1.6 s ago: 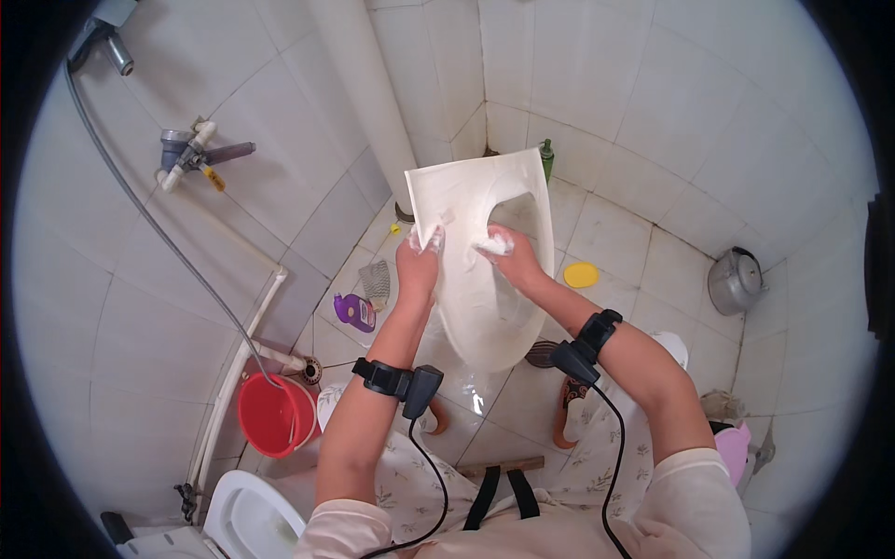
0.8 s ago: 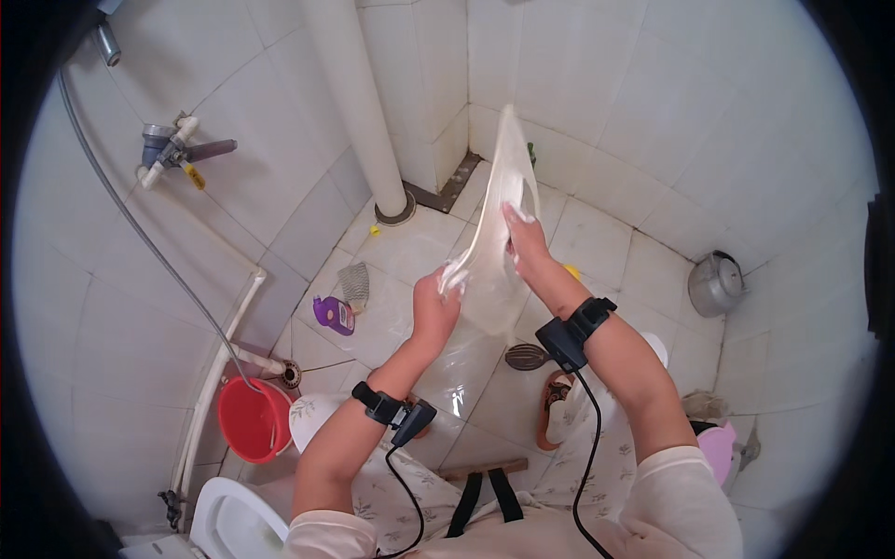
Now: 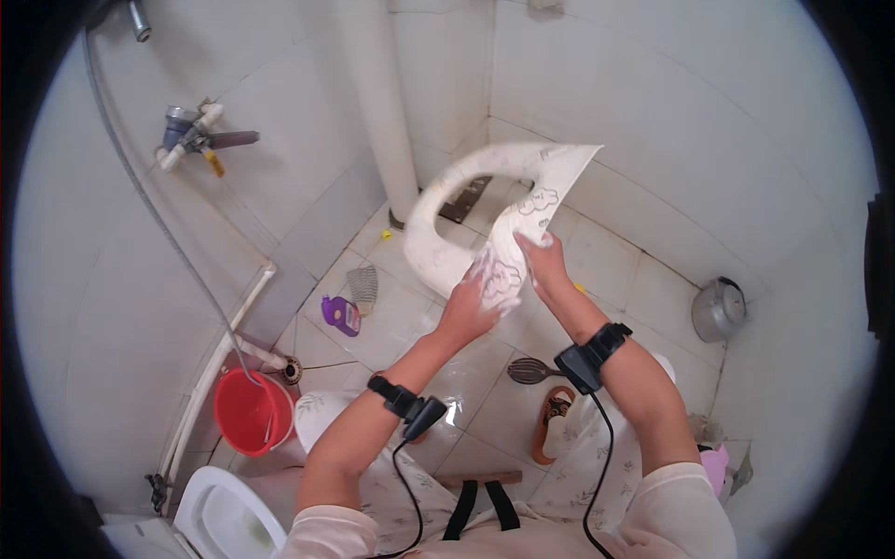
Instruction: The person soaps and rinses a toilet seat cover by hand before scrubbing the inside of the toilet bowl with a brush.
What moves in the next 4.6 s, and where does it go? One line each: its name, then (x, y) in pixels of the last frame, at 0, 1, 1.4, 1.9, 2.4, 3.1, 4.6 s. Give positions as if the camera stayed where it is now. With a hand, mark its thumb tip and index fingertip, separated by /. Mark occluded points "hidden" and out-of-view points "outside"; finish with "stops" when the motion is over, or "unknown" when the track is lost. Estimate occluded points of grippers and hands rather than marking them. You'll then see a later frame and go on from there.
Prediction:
white cartoon-print toilet seat cover: (492, 231) (469, 239) (483, 245) (468, 251) (465, 242) (496, 241) (467, 244)
left hand: (509, 303)/(502, 260) (491, 256)/(490, 245) (502, 296)/(494, 283) (504, 290)/(499, 277) (504, 280)/(499, 271) (395, 253)/(380, 238) (430, 261)/(425, 241)
right hand: (515, 235)/(517, 226) (508, 234)/(510, 228) (545, 212)/(545, 209) (514, 235)/(514, 230) (518, 230)/(518, 224) (600, 206)/(596, 199) (457, 277)/(452, 274)

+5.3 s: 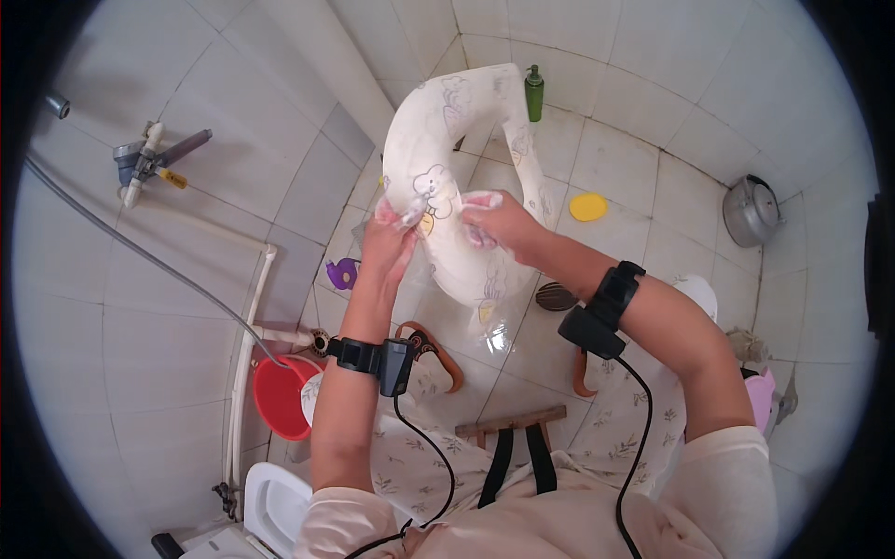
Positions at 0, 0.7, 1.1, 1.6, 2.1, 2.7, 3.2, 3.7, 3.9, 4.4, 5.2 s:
white cartoon-print toilet seat cover: (461, 182) (456, 193) (460, 190) (459, 207) (458, 205) (458, 189) (458, 190) (465, 181) (463, 199) (497, 150) (461, 166)
left hand: (420, 205)/(412, 180) (423, 204)/(418, 180) (425, 203)/(418, 176) (424, 208)/(421, 184) (424, 206)/(420, 182) (426, 204)/(423, 179) (428, 204)/(424, 179) (437, 214)/(435, 191) (429, 202)/(422, 179) (438, 243)/(431, 225) (468, 205)/(465, 198)
right hand: (459, 212)/(456, 217) (459, 221)/(458, 220) (462, 222)/(463, 228) (460, 227)/(457, 229) (450, 230)/(449, 230) (451, 204)/(454, 213) (455, 218)/(457, 221) (457, 195)/(455, 198) (445, 239)/(447, 219) (480, 202)/(482, 193) (507, 158)/(528, 133)

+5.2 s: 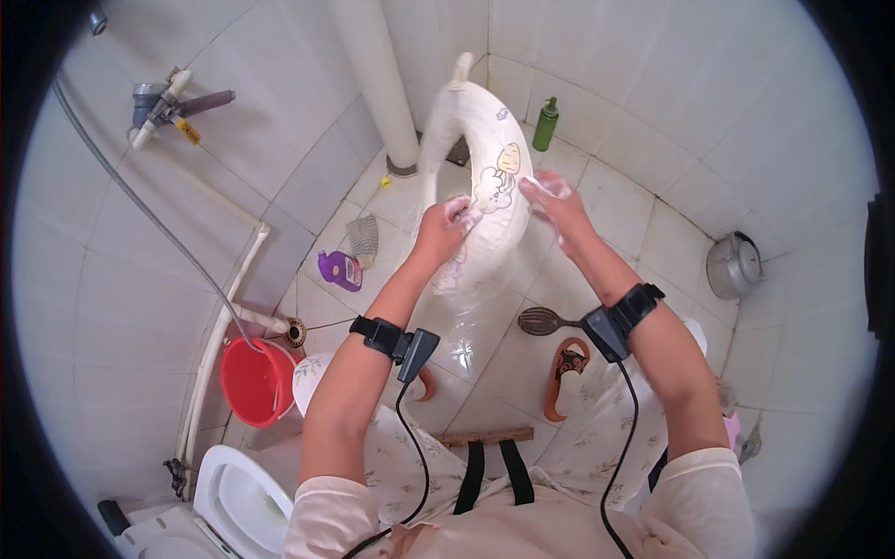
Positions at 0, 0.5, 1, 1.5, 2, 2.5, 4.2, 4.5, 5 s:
white cartoon-print toilet seat cover: (478, 179) (485, 196) (495, 188) (486, 190) (490, 190) (481, 193) (495, 178) (503, 186) (491, 184)
left hand: (478, 217)/(475, 210) (483, 209)/(487, 202) (502, 216)/(507, 205) (501, 204)/(507, 189) (516, 213)/(522, 198) (520, 229)/(524, 212) (511, 206)/(521, 202) (505, 189)/(516, 187) (508, 195)/(515, 193)
right hand: (526, 178)/(547, 159) (500, 186)/(507, 179) (529, 171)/(528, 164) (531, 166)/(528, 158) (544, 159)/(536, 161) (529, 172)/(529, 171) (535, 167)/(537, 163) (530, 165)/(531, 159) (524, 173)/(526, 170)

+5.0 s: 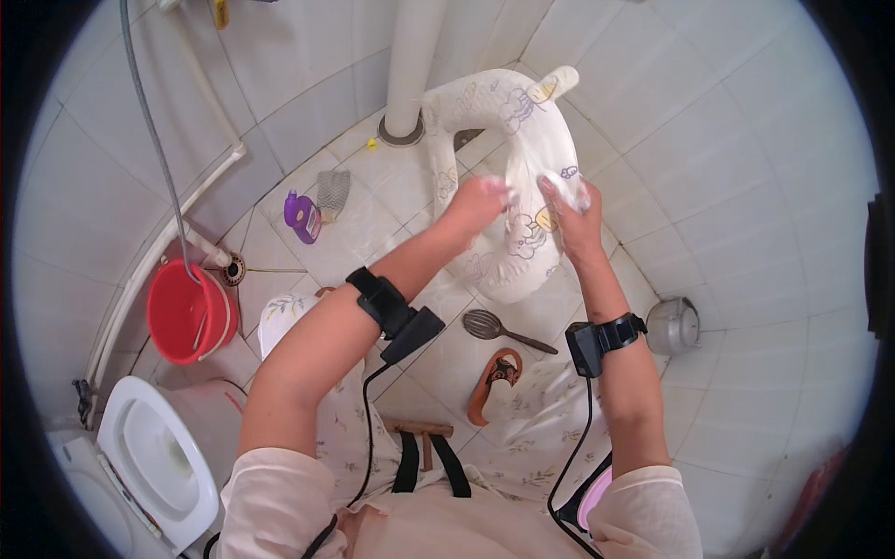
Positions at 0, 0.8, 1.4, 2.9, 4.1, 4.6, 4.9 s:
white cartoon-print toilet seat cover: (506, 182) (509, 195) (500, 181) (509, 189) (393, 150) (449, 200) (458, 179)
left hand: (517, 198)/(523, 198) (505, 189)/(513, 185) (509, 202)/(514, 197) (511, 198)/(517, 197) (357, 97)/(368, 94) (487, 171)/(486, 166) (447, 131)/(456, 133)
right hand: (545, 184)/(544, 181) (542, 186)/(543, 185) (538, 185)/(540, 186) (543, 202)/(553, 192) (562, 191)/(577, 161) (512, 218)/(518, 193) (535, 219)/(540, 209)

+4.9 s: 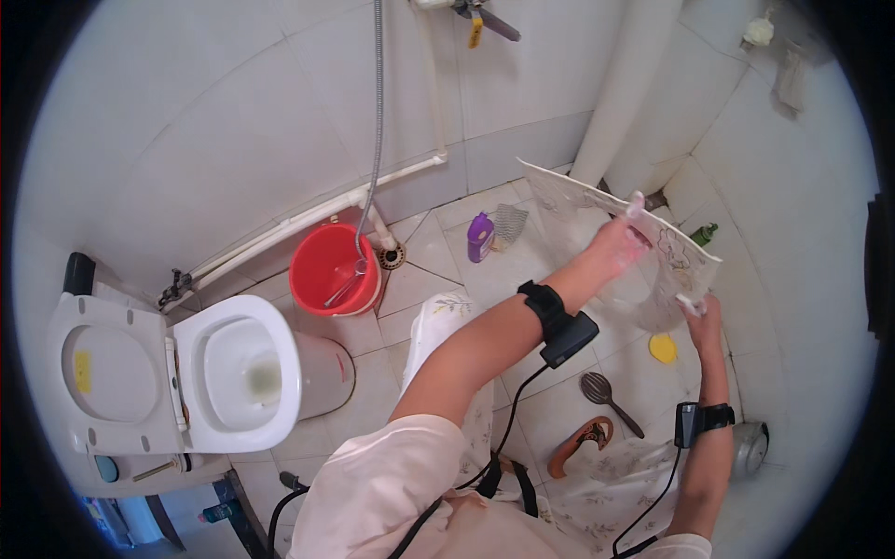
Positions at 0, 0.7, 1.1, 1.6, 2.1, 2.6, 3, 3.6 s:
white cartoon-print toilet seat cover: (622, 252) (594, 249) (531, 196) (500, 183) (539, 223) (538, 258) stops
left hand: (641, 210)/(645, 214) (610, 236)/(612, 234) (543, 175)/(543, 172) (480, 143)/(482, 137) (448, 134)/(454, 124) (344, 130)/(353, 122) (350, 249)/(355, 246) (362, 265)/(362, 264)
right hand: (681, 304)/(686, 298) (677, 316)/(680, 302) (673, 327)/(678, 314) (672, 331)/(677, 319) (675, 323)/(679, 308) (682, 262)/(681, 251) (495, 207)/(495, 206) (515, 208)/(518, 211)

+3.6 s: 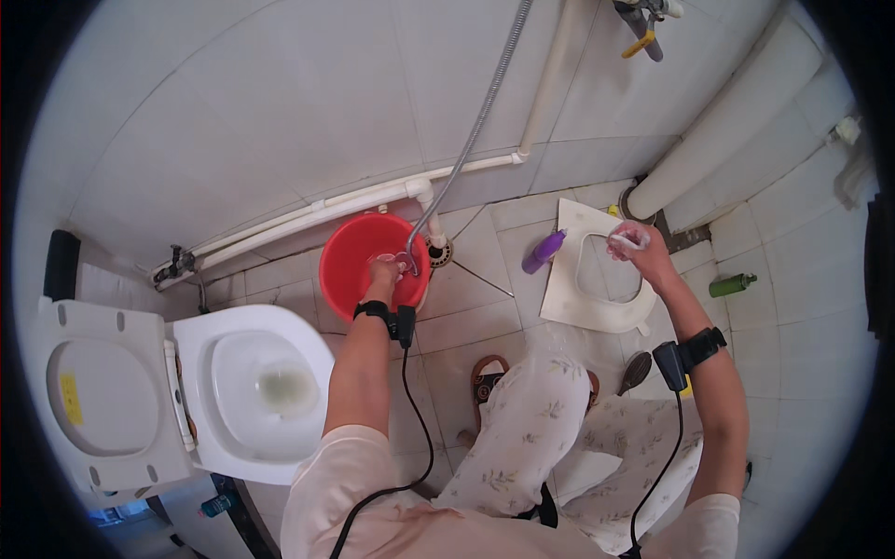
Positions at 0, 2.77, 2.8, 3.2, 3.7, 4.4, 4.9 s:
metal shower hose with nozzle: (478, 126) (222, 364) (213, 353) (181, 349) (217, 330) (150, 355) outside
left hand: (402, 259)/(402, 258) (170, 377)/(163, 368) (171, 375)/(165, 368) (207, 385)/(206, 385) (214, 379)/(212, 375) (225, 357)/(216, 367) (228, 362)/(220, 361)
right hand: (615, 240)/(616, 243) (282, 349)/(276, 355) (287, 346)/(282, 352) (310, 342)/(307, 348) (316, 368)/(312, 366) (299, 291)/(306, 292) (705, 32)/(721, 22)

